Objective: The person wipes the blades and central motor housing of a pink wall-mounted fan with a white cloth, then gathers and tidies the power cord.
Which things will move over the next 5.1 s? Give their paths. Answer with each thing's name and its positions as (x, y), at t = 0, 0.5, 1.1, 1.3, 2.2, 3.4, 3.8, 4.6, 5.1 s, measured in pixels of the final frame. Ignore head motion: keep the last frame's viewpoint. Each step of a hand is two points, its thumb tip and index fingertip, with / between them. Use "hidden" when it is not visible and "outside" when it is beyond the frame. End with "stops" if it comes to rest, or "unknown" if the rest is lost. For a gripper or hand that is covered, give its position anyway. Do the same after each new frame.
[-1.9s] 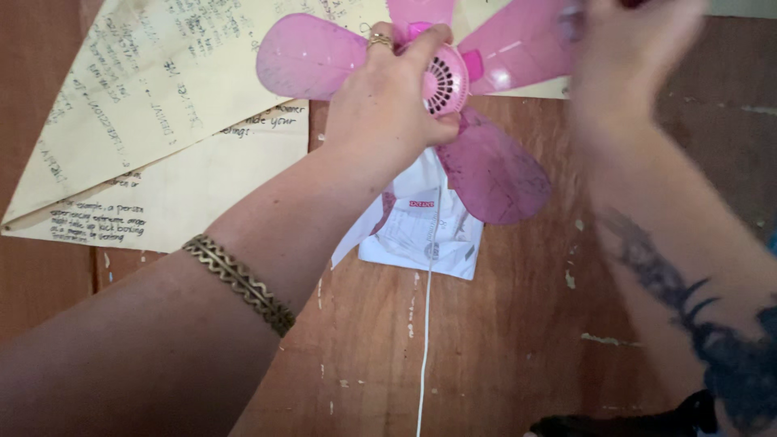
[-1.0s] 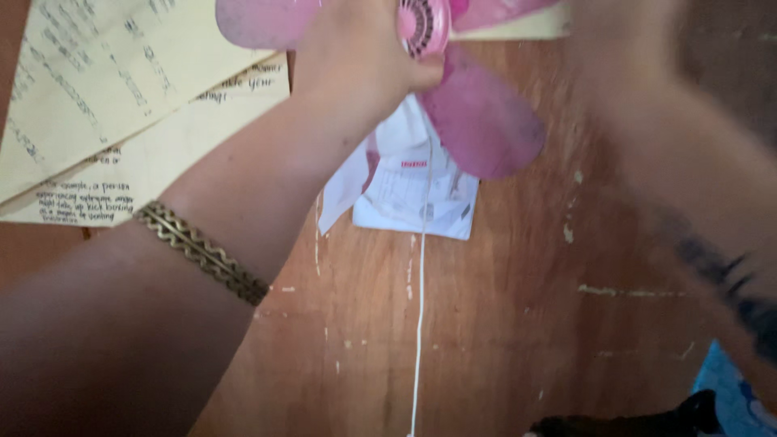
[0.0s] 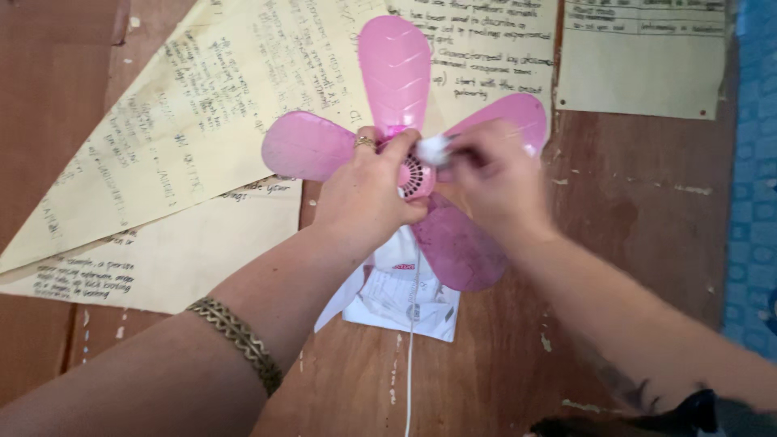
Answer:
crumpled dirty wipe: (437, 151) (479, 100) (481, 134) (470, 154) (443, 199) (566, 210) (573, 226) (461, 174) (493, 166)
clean white wipe: (354, 282) (360, 277) (376, 275) (383, 268) (375, 269) (371, 273) (373, 275) (382, 280) (386, 275)
left hand: (421, 213)/(411, 130) (426, 210)/(415, 133) (431, 208)/(418, 136) (427, 207)/(412, 136) (426, 203)/(423, 132) (427, 191)/(404, 141) (421, 196)/(399, 149) (407, 182)/(378, 146) (409, 179)/(378, 144)
right hand: (464, 159)/(464, 145) (478, 121)/(486, 95) (486, 153)/(488, 141) (480, 171)/(475, 157) (449, 218)/(458, 200) (574, 205)/(595, 206) (562, 223)/(567, 213) (450, 198)/(446, 175) (480, 171)/(479, 162)

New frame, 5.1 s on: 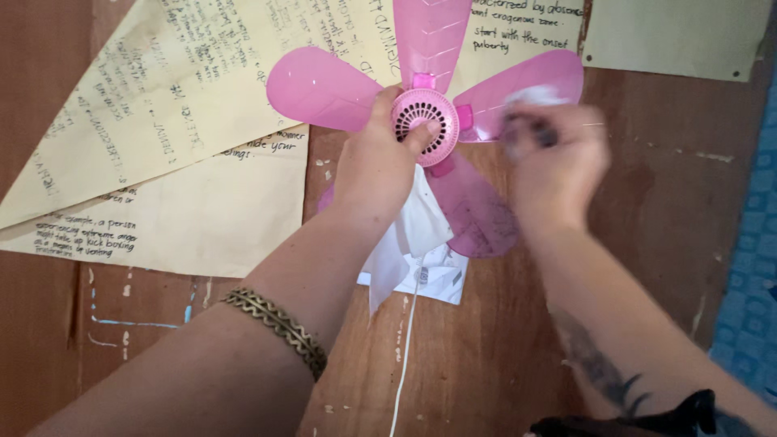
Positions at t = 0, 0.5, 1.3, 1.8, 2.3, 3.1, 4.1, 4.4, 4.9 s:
crumpled dirty wipe: (529, 115) (473, 145) (523, 101) (553, 90) (577, 146) (506, 160) (485, 116) (523, 144) (499, 105)
clean white wipe: (406, 233) (402, 239) (399, 234) (396, 234) (389, 229) (387, 232) stops
right hand: (514, 121)/(513, 111) (466, 154)/(466, 139) (525, 110)/(531, 103) (547, 100)/(553, 85) (578, 146)/(587, 132) (541, 141)/(542, 139) (541, 114)/(490, 95) (550, 138)/(538, 125) (625, 111)/(504, 75)

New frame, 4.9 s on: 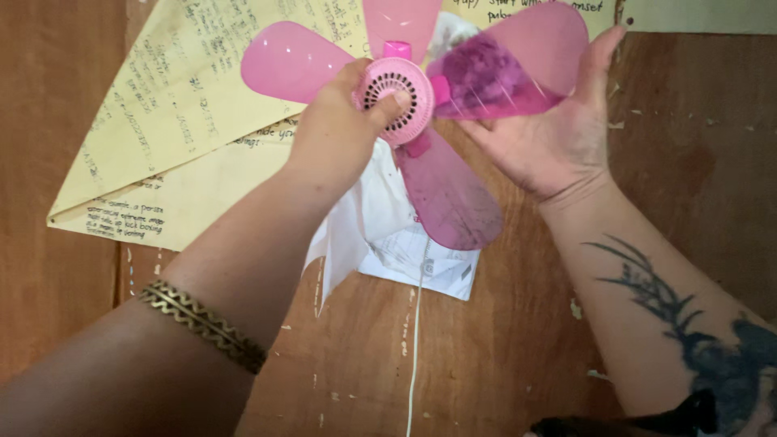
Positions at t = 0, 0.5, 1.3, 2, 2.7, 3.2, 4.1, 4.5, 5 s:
pink five-blade fan: (393, 100) (396, 102) (394, 106) (385, 102) (378, 100) (355, 91) (371, 102) (367, 100) (366, 96)
crumpled dirty wipe: (474, 61) (598, 42) (476, 146) (478, 222) (425, 141) (409, 130) (408, 165) (423, 138) (554, 246)
clean white wipe: (359, 216) (363, 213) (366, 216) (364, 219) (359, 228) (353, 222) (370, 235) (359, 235) (366, 232)
left hand: (402, 99)/(374, 60) (407, 106)/(372, 64) (403, 106)/(373, 70) (395, 101)/(367, 71) (384, 97)/(360, 63) (348, 86)/(331, 66) (354, 111)/(340, 86) (370, 106)/(345, 81) (362, 109)/(342, 85)
right hand: (622, 46)/(488, 27) (617, 60)/(617, 33) (477, 132)/(470, 138) (480, 218)/(481, 207) (424, 163)/(423, 148) (402, 142)/(405, 129) (396, 179)/(394, 176) (407, 156)/(408, 148) (569, 217)/(577, 211)

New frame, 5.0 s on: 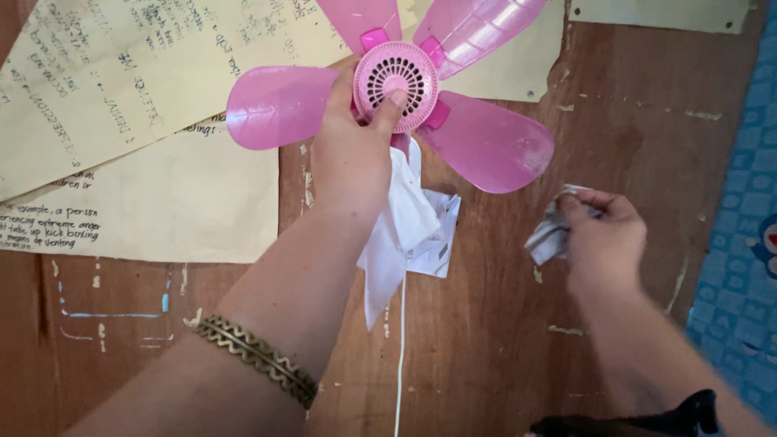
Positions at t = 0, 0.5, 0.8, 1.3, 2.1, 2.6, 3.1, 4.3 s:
crumpled dirty wipe: (554, 227) (460, 166) (458, 151) (488, 148) (562, 169) (531, 155) (571, 158) (472, 174)
left hand: (397, 101)/(365, 71) (411, 91)/(381, 54) (411, 97)/(373, 60) (411, 93)/(375, 57) (412, 91)/(379, 57) (411, 96)/(374, 64) (413, 92)/(385, 60) (413, 91)/(383, 62)
right hand: (569, 200)/(574, 195) (527, 70)/(420, 113) (483, 115)/(448, 127) (499, 129)/(461, 122) (596, 154)/(585, 132) (531, 154)/(546, 132) (568, 161)/(591, 147) (573, 151)/(482, 124)

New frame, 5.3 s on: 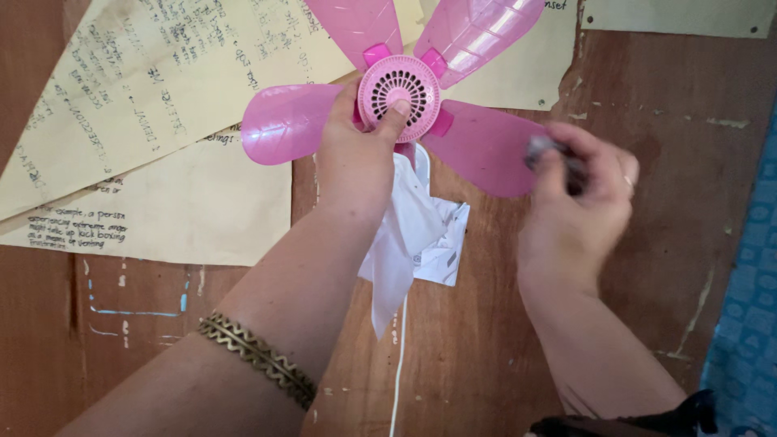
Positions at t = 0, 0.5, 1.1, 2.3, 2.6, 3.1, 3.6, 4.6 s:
pink five-blade fan: (399, 97) (394, 101) (404, 109) (433, 124) (433, 111) (397, 93) (402, 90) (395, 92)
crumpled dirty wipe: (552, 160) (435, 157) (460, 267) (434, 175) (452, 157) (434, 103) (534, 108) (446, 102)
clean white wipe: (401, 233) (394, 238) (342, 259) (351, 304) (348, 263) (341, 195) (341, 189) (349, 204)
left hand: (404, 105)/(372, 76) (398, 103)/(365, 77) (369, 152)/(355, 110) (395, 211)/(387, 223) (387, 87)/(344, 72) (417, 84)/(346, 59) (401, 76)/(374, 76) (387, 79)/(367, 100)
right hand: (544, 159)/(548, 144) (427, 160)/(430, 133) (477, 253)/(472, 249) (437, 175)/(456, 169) (447, 165)/(453, 150) (441, 111)/(442, 87) (540, 110)/(556, 92) (448, 121)/(457, 109)

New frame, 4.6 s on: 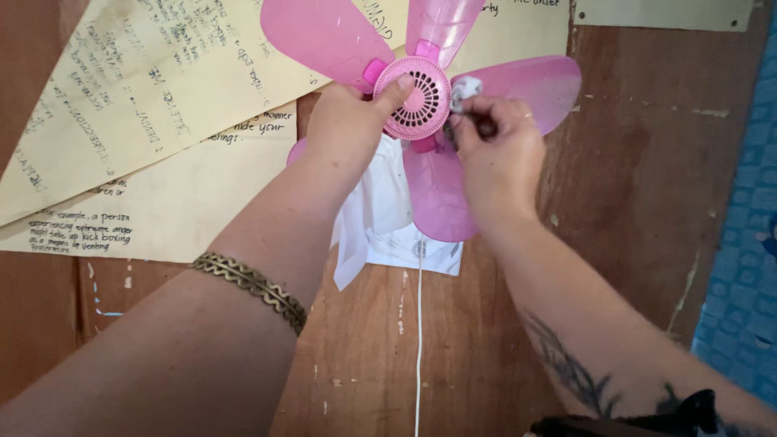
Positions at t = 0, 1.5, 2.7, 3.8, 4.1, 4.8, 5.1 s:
pink five-blade fan: (412, 98) (415, 87) (414, 89) (396, 94) (397, 93) (388, 97) (393, 98)
crumpled dirty wipe: (464, 107) (521, 86) (578, 44) (466, 132) (536, 142) (499, 123) (487, 121)
clean white wipe: (370, 204) (374, 200) (370, 203) (361, 205) (358, 203) (339, 199) (342, 195)
left hand: (409, 85)/(387, 105) (403, 75)/(383, 118) (403, 77)/(384, 116) (386, 78)/(371, 114) (388, 78)/(375, 108) (383, 82)/(374, 97) (388, 83)/(377, 98)
right hand: (465, 124)/(474, 113) (524, 93)/(533, 74) (572, 52)/(581, 41) (459, 101)/(450, 108) (526, 110)/(516, 115) (527, 93)/(496, 89) (473, 87)/(462, 106)

